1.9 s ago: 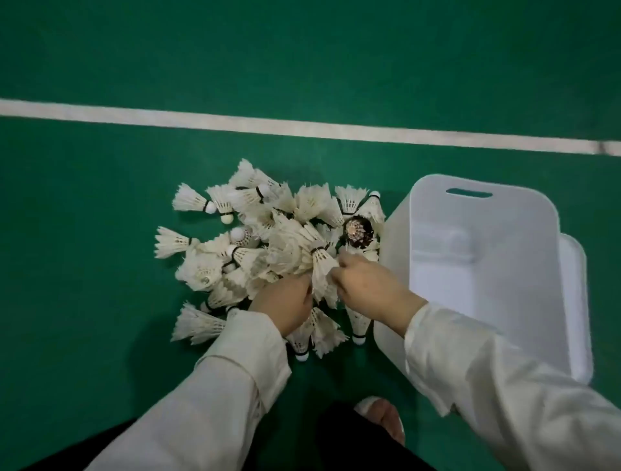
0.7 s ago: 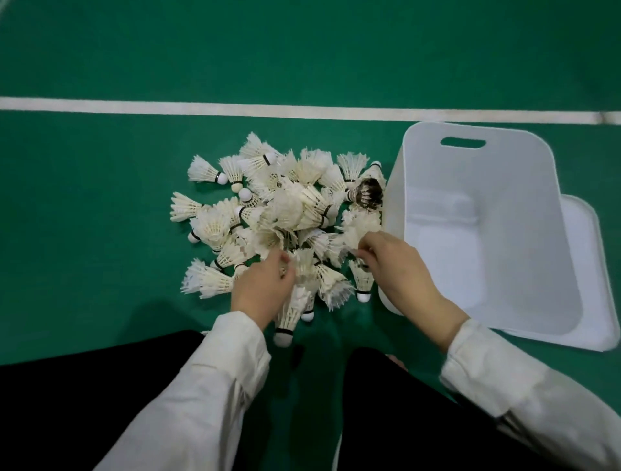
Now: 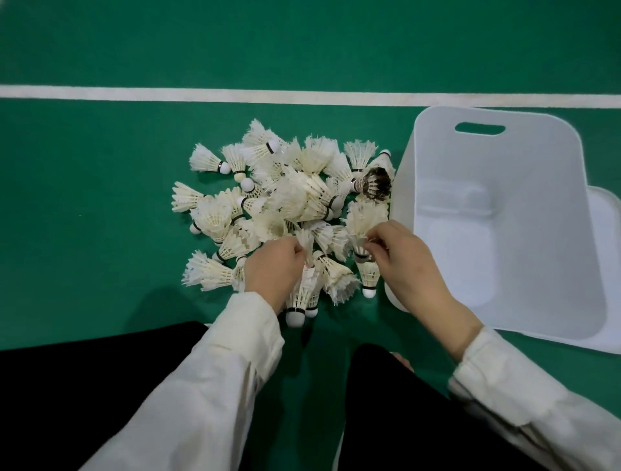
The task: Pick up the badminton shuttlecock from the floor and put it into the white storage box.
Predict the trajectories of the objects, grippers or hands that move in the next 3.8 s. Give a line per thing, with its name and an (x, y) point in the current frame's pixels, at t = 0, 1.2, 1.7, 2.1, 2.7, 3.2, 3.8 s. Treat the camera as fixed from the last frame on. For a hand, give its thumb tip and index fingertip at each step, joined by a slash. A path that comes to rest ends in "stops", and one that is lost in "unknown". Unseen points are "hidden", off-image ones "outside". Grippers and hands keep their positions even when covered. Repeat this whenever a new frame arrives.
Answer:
white feather shuttlecock: (362, 231) (431, 275) (420, 285) stops
white feather shuttlecock: (304, 245) (430, 220) (446, 219) (486, 226) (436, 289) stops
white feather shuttlecock: (300, 297) (391, 276) (404, 278) (371, 235) (358, 250) (431, 222) (458, 282)
left hand: (301, 246)/(299, 251) (430, 211)/(430, 219) (446, 212)/(445, 221) (385, 188)/(367, 217) (365, 244)/(360, 247) (409, 221)/(414, 187) (336, 312)/(355, 294)
right hand: (367, 239)/(366, 238) (432, 271)/(429, 270) (450, 234)/(445, 183) (504, 226)/(504, 236) (456, 278)/(444, 270) (446, 228)/(446, 223) (472, 287)/(466, 286)

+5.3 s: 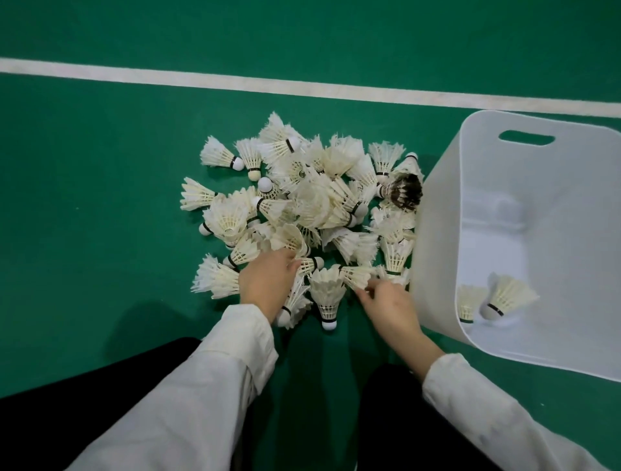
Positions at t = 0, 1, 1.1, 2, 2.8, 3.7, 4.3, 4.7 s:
white feather shuttlecock: (357, 278) (544, 278) (524, 298) hidden hidden hidden hidden hidden
white feather shuttlecock: (306, 266) (505, 252) (552, 259) (574, 275) (505, 303) stops
white feather shuttlecock: (293, 303) (436, 293) (477, 299) (517, 311) (505, 279) (544, 324) (546, 316) (547, 311)
left hand: (299, 254)/(294, 246) (487, 234)/(466, 245) (538, 247)/(507, 251) (581, 276)/(541, 271) (524, 286)/(510, 279) (390, 279)/(390, 277) (323, 301)/(324, 292) (328, 282)/(324, 265)
right hand: (356, 285)/(365, 295) (563, 267)/(552, 269) (541, 288)/(532, 292) (558, 280)/(570, 270) (516, 311)/(506, 308) (567, 324)/(555, 321) (498, 284)/(481, 276) (358, 299)/(357, 299)

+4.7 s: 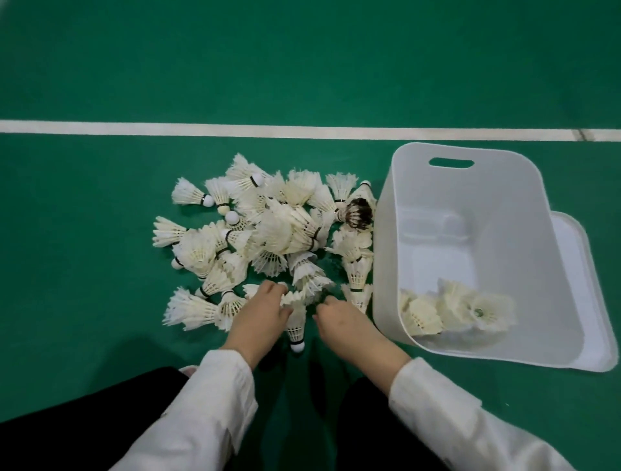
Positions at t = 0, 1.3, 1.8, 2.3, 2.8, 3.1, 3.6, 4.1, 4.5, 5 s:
white feather shuttlecock: (312, 280) (317, 296) (311, 278) (368, 217) (435, 271) (416, 279) (431, 276) (454, 271) hidden hidden
white feather shuttlecock: hidden (281, 276) (283, 263) (286, 248) (370, 242) (377, 234) (398, 235) (464, 203) (396, 277) (398, 276)
white feather shuttlecock: (295, 323) (263, 335) (301, 338) (287, 317) (361, 307) (368, 297) (385, 302) (379, 292) (351, 242) (411, 240)
left hand: (291, 300)/(288, 285) (267, 277)/(269, 283) (304, 290)/(303, 294) (298, 259)/(290, 260) (378, 248)/(370, 249) (387, 245)/(379, 247) (413, 243)/(402, 250) (405, 243)/(387, 189) (354, 267)/(350, 263) (411, 242)/(406, 245)
right hand: (319, 314)/(320, 314) (315, 306)/(323, 283) (307, 293)/(315, 263) (385, 218)/(383, 220) (446, 275)/(445, 281) (427, 291)/(423, 290) (420, 252)/(411, 222) (465, 210)/(478, 214) (404, 277)/(403, 280) (406, 262)/(405, 234)

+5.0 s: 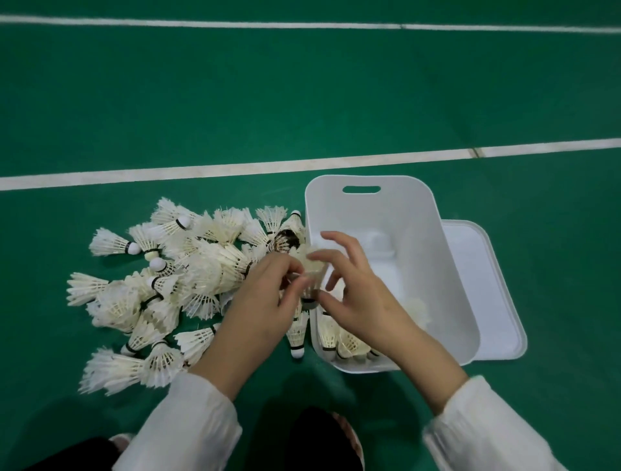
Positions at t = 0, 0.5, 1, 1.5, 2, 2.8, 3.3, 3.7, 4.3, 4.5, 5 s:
white feather shuttlecock: (310, 272) (361, 289) (355, 296) stops
white feather shuttlecock: (297, 336) (297, 336) (297, 336) (297, 336) (279, 334) (249, 331) (238, 314) (237, 294) (406, 271) (401, 276) (389, 302)
white feather shuttlecock: (231, 349) (231, 349) (231, 349) (224, 349) (203, 358) (174, 350) (187, 334) (166, 331) (344, 276) (361, 271) (364, 279)
white feather shuttlecock: hidden hidden (198, 335) (198, 335) (198, 335) (198, 335) (187, 316) (176, 296) (325, 244) (339, 291) (345, 300)
left hand: (309, 274)/(305, 277) (234, 322)/(235, 320) (228, 350)/(221, 341) (241, 360)/(216, 336) (219, 345)/(220, 344) (196, 356)/(169, 323) (210, 345)/(184, 327) (173, 324)/(185, 314) (324, 260)/(332, 263) (337, 264)/(346, 267) (333, 279)/(340, 281)
right hand: (313, 291)/(308, 266) (374, 280)/(378, 290) (374, 302)/(373, 311) (300, 291)/(305, 287) (250, 319)/(254, 306) (252, 334)/(252, 318) (237, 321)/(239, 320) (233, 293)/(238, 299) (411, 267)/(407, 277) (406, 278)/(407, 292) (398, 293)/(398, 301)

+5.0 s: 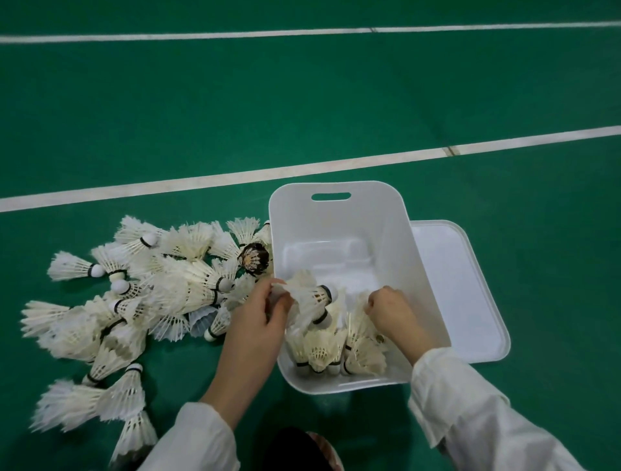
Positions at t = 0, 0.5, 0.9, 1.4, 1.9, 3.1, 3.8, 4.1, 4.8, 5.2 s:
white feather shuttlecock: (310, 297) (300, 315) (251, 295) (265, 313) (276, 313) (376, 283) (372, 273) stops
white feather shuttlecock: (307, 316) (322, 303) (373, 283) (358, 304) (351, 298) (354, 303) stops
white feather shuttlecock: (219, 323) (219, 323) (219, 323) (219, 323) (219, 323) (219, 323) (197, 329) (212, 324) (198, 340) (179, 303)
white feather shuttlecock: (134, 439) (134, 439) (134, 439) (134, 439) (134, 439) hidden hidden (134, 437) (159, 398) (136, 361)
white feather shuttlecock: (123, 393) (123, 393) (123, 393) (123, 393) (123, 393) (123, 393) (123, 393) (123, 393) (118, 390) (108, 340)
left hand: (291, 295)/(298, 297) (299, 298)/(301, 307) (239, 283)/(245, 288) (251, 305)/(250, 288) (264, 302)/(264, 312) (185, 359)/(186, 361) (138, 424)/(119, 411) (125, 458)/(132, 416) (145, 386)/(148, 369) (126, 344)/(137, 340)
right hand: (373, 301)/(374, 308) (308, 333)/(306, 277) (358, 283)/(386, 270) (366, 311)/(366, 293) (352, 300)/(349, 287) (388, 296)/(385, 293) (192, 338)/(202, 299) (212, 343)/(227, 307) (204, 340)/(209, 339) (186, 307)/(189, 308)

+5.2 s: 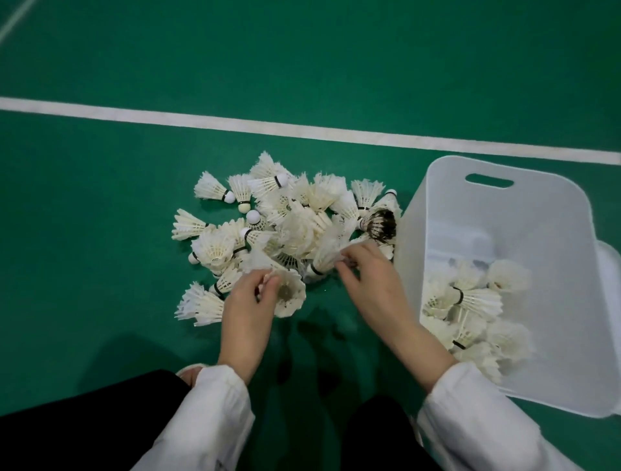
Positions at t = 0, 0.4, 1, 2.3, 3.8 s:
white feather shuttlecock: (329, 250) (474, 247) (436, 286) hidden hidden
white feather shuttlecock: (286, 291) (411, 268) (425, 279) (419, 258) (415, 261)
white feather shuttlecock: (259, 264) (363, 216) (379, 228) (371, 252) (442, 263)
left hand: (277, 273)/(282, 272) (387, 237)/(381, 244) (406, 250)/(401, 258) (375, 262)/(372, 261) (317, 282)/(322, 284)
right hand: (337, 256)/(335, 257) (491, 251)/(484, 254) (446, 285)/(435, 272) (409, 250)/(417, 259) (446, 265)/(450, 275)

